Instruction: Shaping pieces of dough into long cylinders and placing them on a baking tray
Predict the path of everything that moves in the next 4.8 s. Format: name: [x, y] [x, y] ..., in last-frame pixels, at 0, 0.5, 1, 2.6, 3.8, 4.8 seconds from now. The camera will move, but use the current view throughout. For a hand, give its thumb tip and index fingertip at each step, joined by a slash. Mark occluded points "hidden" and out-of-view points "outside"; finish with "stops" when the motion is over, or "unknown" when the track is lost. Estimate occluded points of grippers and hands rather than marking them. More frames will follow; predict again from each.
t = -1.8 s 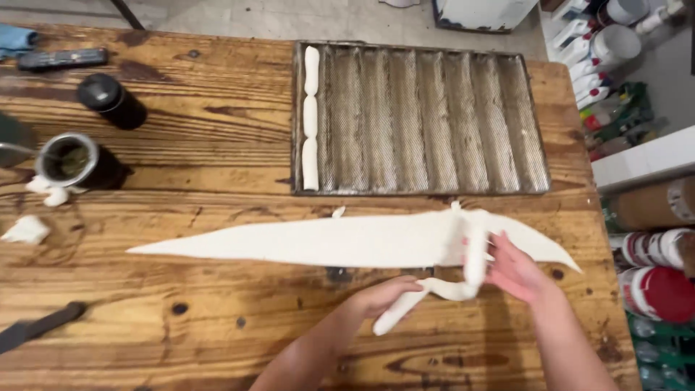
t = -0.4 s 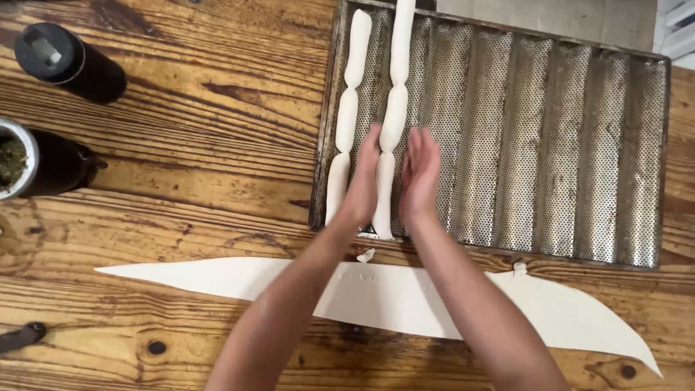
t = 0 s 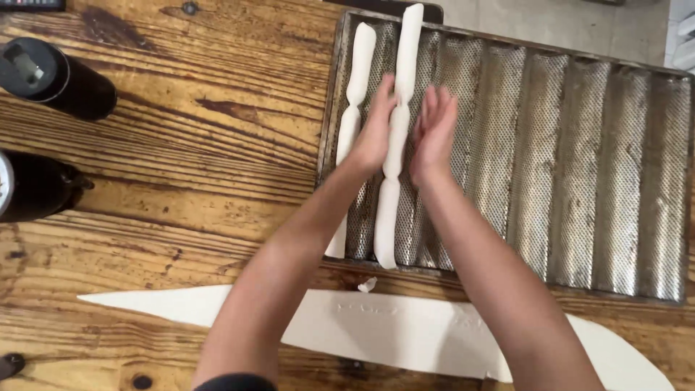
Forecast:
segmented dough roll: [399, 139] [397, 146] [396, 154] stops
long piece of dough: [391, 331] [391, 331] [391, 331] [391, 331] [391, 331] [416, 349]
tiny dough scrap: [368, 285] [368, 285] [368, 285] outside hidden hidden
left hand: [392, 94]/[392, 74] [406, 45]/[410, 37] [334, 351]/[340, 318] outside outside/[193, 384] [244, 330]/[238, 286]
right hand: [458, 98]/[442, 87] [467, 54]/[443, 45] [422, 339]/[423, 305] outside/[272, 382] outside/[240, 370] [295, 294]/[320, 263]

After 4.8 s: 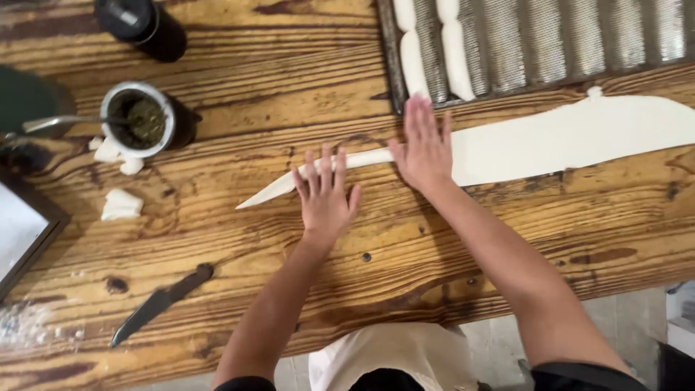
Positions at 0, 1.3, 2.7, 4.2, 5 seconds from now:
long piece of dough: [505, 149] [508, 129] [526, 131] [546, 121] [530, 128]
left hand: [359, 185]/[343, 149] [469, 178]/[479, 143] [494, 181]/[505, 147] [627, 146]/[629, 107] [663, 144]/[674, 109]
right hand: [389, 145]/[404, 106] [490, 151]/[507, 123] [551, 148]/[571, 121] [663, 105]/[694, 69] outside

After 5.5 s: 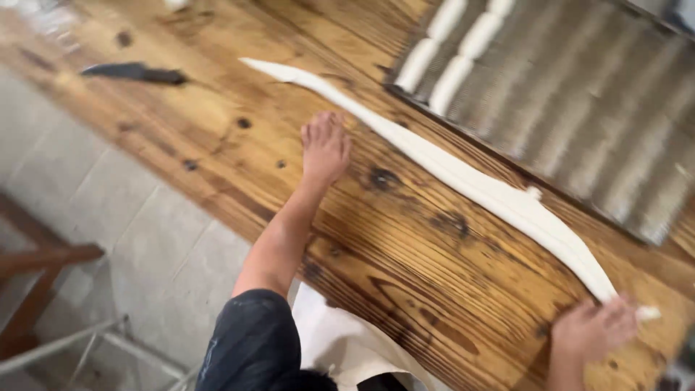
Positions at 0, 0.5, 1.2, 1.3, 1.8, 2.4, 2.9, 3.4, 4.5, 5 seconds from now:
long piece of dough: [456, 174] [429, 168] stops
black-handled kitchen knife: [136, 73] [112, 71] [265, 149] [293, 155] [396, 135] [421, 133] [547, 221] [670, 313] [585, 335] [526, 316]
left hand: [346, 137]/[339, 114] [171, 92]/[172, 71] [268, 218]/[270, 186] [278, 188]/[281, 149] [334, 145]/[343, 112] [330, 141]/[342, 114] [330, 142]/[340, 115] [367, 174]/[377, 143] [555, 288]/[581, 269] [366, 255]/[371, 238]
right hand: [593, 297]/[627, 293] [462, 267]/[483, 254] [292, 172]/[291, 181] [312, 181]/[310, 187] [404, 174]/[424, 155] [428, 151]/[400, 138] [550, 233]/[501, 209] outside/[643, 294] [570, 351]/[591, 318] [569, 307]/[600, 295]

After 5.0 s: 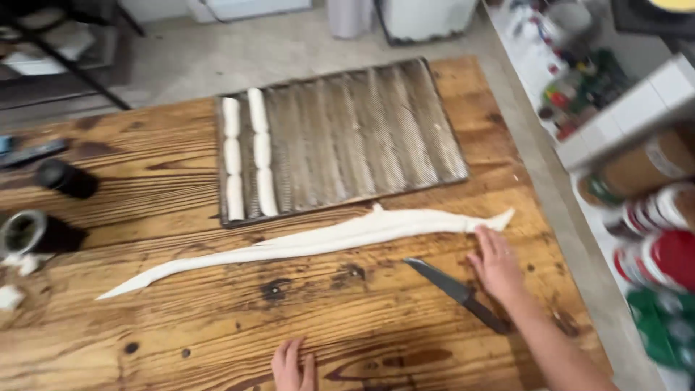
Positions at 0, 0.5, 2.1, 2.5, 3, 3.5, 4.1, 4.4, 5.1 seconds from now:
small pointed dough tip: [494, 223] [551, 219] hidden [88, 377] [107, 361] [166, 370] [189, 364] hidden hidden
flat dough offcut strip: [358, 226] [358, 226] [367, 225] [379, 211] [339, 251] [281, 308] [213, 387] [231, 386] outside
right hand: [468, 257]/[474, 233] [540, 225]/[552, 224] [336, 236]/[333, 217] [386, 207]/[383, 210] unknown

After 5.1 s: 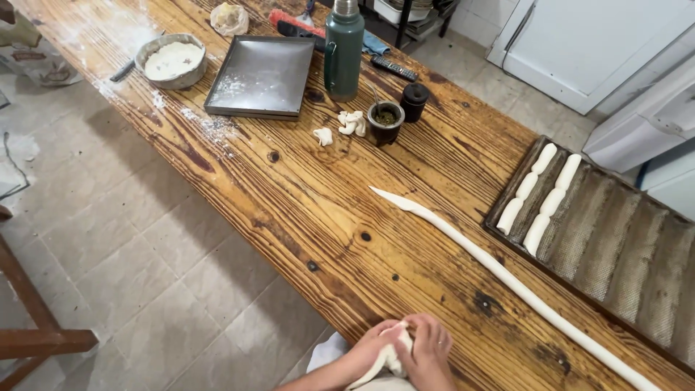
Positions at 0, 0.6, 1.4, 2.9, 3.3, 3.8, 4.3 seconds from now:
black-handled kitchen knife: outside outside outside outside [679, 384] [680, 387] [575, 336]
flat dough offcut strip: [395, 348] [335, 156] hidden hidden hidden [346, 139] [346, 139]
left hand: [401, 327]/[405, 328] [334, 183]/[301, 173] outside/[514, 372] outside [566, 366]/[564, 345] [587, 335]/[573, 293] [495, 384]/[504, 367]
right hand: [396, 342]/[406, 322] [443, 372]/[451, 355] outside outside outside outside [547, 346]/[558, 315]

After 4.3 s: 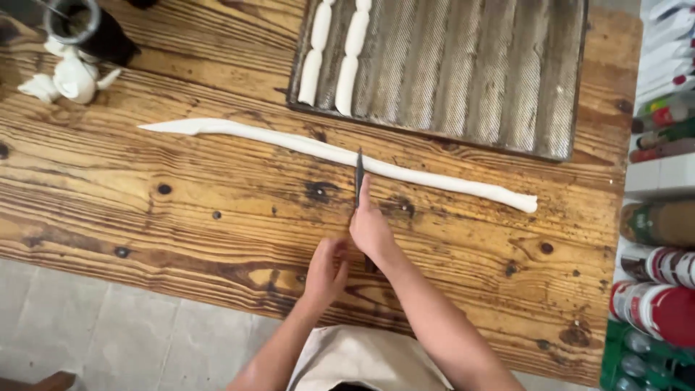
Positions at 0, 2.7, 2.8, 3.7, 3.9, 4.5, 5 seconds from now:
long piece of dough: [347, 157] [347, 157] [347, 157] [347, 157] [347, 157] [347, 157] [439, 180]
black-handled kitchen knife: [359, 201] hidden hidden [318, 212] [289, 221] [246, 170] [246, 170]
tapered dough offcut: [244, 130] [211, 156] [210, 150] [81, 96] [68, 109] stops
left hand: [348, 260]/[348, 243] [195, 153]/[174, 144] [190, 146]/[169, 131] [106, 121]/[67, 82] [151, 194]/[144, 170] [277, 262]/[272, 238] [399, 178]/[392, 154]

